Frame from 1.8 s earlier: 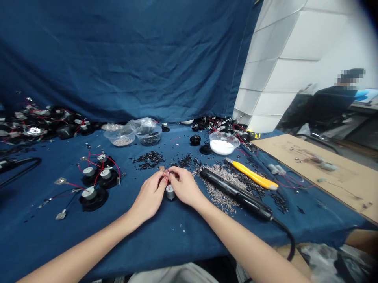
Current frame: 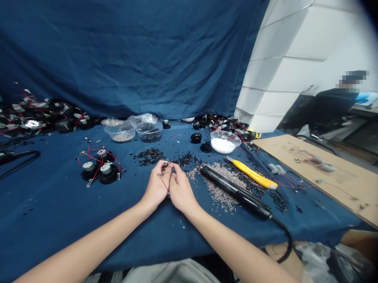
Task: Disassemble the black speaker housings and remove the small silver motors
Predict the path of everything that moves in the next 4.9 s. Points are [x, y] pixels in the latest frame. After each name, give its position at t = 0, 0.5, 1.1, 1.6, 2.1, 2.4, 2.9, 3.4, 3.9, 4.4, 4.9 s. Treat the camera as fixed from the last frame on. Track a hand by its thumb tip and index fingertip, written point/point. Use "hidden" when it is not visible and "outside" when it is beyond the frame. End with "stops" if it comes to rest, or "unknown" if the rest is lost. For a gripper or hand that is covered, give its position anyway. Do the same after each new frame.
small silver motor with red and black wires: [170, 194] [170, 195] [170, 194] [174, 192] [173, 196] [173, 194] [173, 193] [173, 195] [173, 196] [174, 196] [171, 186]
left hand: [173, 165]/[173, 169] [169, 167]/[169, 166] [173, 167]/[178, 172] [172, 170]/[178, 172] [172, 171]/[178, 174] [170, 169]/[175, 168] [170, 163]/[176, 163] [169, 166]/[173, 163] [169, 165]/[175, 165] [170, 167]/[176, 167] [170, 162]/[174, 160]
right hand: [171, 174]/[165, 164] [170, 176]/[165, 169] [171, 177]/[164, 184] [172, 177]/[169, 188] [173, 177]/[173, 189] [171, 167]/[170, 181] [171, 170]/[163, 175] [171, 168]/[162, 171] [172, 168]/[164, 172] [172, 168]/[166, 177] [174, 172]/[171, 181]

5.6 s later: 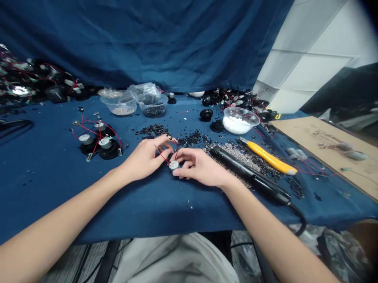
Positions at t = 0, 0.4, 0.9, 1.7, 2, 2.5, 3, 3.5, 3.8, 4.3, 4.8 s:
small silver motor with red and black wires: [174, 166] [176, 159] [198, 136] [348, 130] [230, 152] [198, 164] [196, 167] [195, 171] [196, 171] [200, 169] [196, 174]
round black speaker housing: [206, 115] [206, 115] [206, 115] [206, 114] [187, 167] [183, 173] [182, 173] [182, 176] [184, 178] [185, 178] [183, 176]
left hand: [174, 151]/[179, 146] [172, 158]/[174, 151] [175, 150]/[174, 149] [213, 107]/[211, 114] [194, 143]/[202, 159] [185, 147]/[196, 160] [183, 146]/[195, 162] [185, 149]/[193, 168] [186, 150]/[195, 172] [184, 150]/[200, 166] [182, 150]/[195, 167]
right hand: [174, 174]/[173, 164] [172, 165]/[169, 156] [200, 136]/[196, 126] [346, 130]/[342, 112] [227, 155]/[233, 141] [192, 169]/[206, 157] [188, 174]/[195, 161] [187, 175]/[190, 166] [189, 175]/[188, 165] [192, 172]/[200, 164] [186, 178]/[191, 169]

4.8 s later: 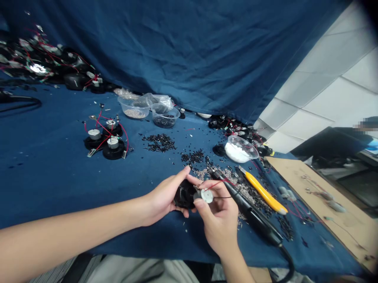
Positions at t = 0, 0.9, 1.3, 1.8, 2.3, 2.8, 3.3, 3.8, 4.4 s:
small silver motor with red and black wires: [204, 197] [200, 200] [198, 202] [196, 201] [194, 192] [189, 193] [189, 188] [184, 190] [211, 197]
round black speaker housing: [185, 194] [185, 195] [183, 193] [183, 195] [182, 190] [179, 189] [179, 186] [176, 189] [191, 189]
left hand: [192, 168]/[201, 188] [195, 168]/[199, 191] [193, 166]/[198, 188] [195, 168]/[198, 187] [189, 162]/[196, 185] [185, 163]/[190, 185] [186, 162]/[189, 179] [181, 164]/[185, 182] [214, 196]/[218, 167]
right hand: [193, 198]/[200, 191] [189, 201]/[201, 195] [186, 203]/[194, 195] [185, 202]/[193, 192] [191, 198]/[195, 186] [185, 200]/[191, 189] [185, 194]/[190, 184] [183, 196]/[185, 187] [202, 240]/[199, 240]

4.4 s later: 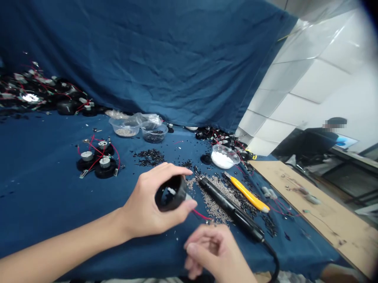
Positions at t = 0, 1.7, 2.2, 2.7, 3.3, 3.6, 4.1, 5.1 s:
small silver motor with red and black wires: [188, 200] hidden hidden hidden [148, 168] [149, 173] [152, 178] hidden
round black speaker housing: [171, 194] [205, 245] [202, 243] [191, 224] [148, 157] [151, 160] [154, 165] [160, 174]
left hand: [192, 199]/[192, 176] [218, 262]/[234, 230] [217, 256]/[226, 227] [215, 266]/[213, 195] [156, 158]/[164, 147] [161, 163]/[167, 152] [168, 170]/[170, 157] [175, 184]/[176, 166]
right hand: [188, 241]/[188, 245] [196, 239]/[183, 212] unknown

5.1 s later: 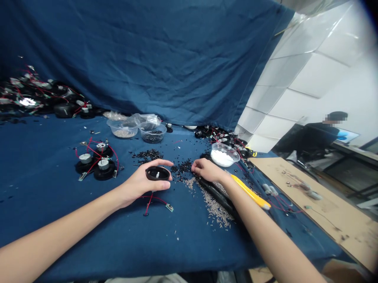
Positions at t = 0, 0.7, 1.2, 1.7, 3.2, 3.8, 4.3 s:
round black speaker housing: [158, 174] [158, 175] [159, 177] [163, 183] stops
left hand: [173, 184]/[174, 166] [174, 185]/[175, 168] [174, 191]/[175, 169] [176, 201]/[177, 179] [176, 199]/[176, 177] stops
right hand: [196, 170]/[194, 172] [193, 169]/[191, 172] [198, 161]/[198, 167] [206, 171]/[203, 170] [193, 171]/[193, 174] [196, 171]/[195, 173] [196, 171]/[197, 173]

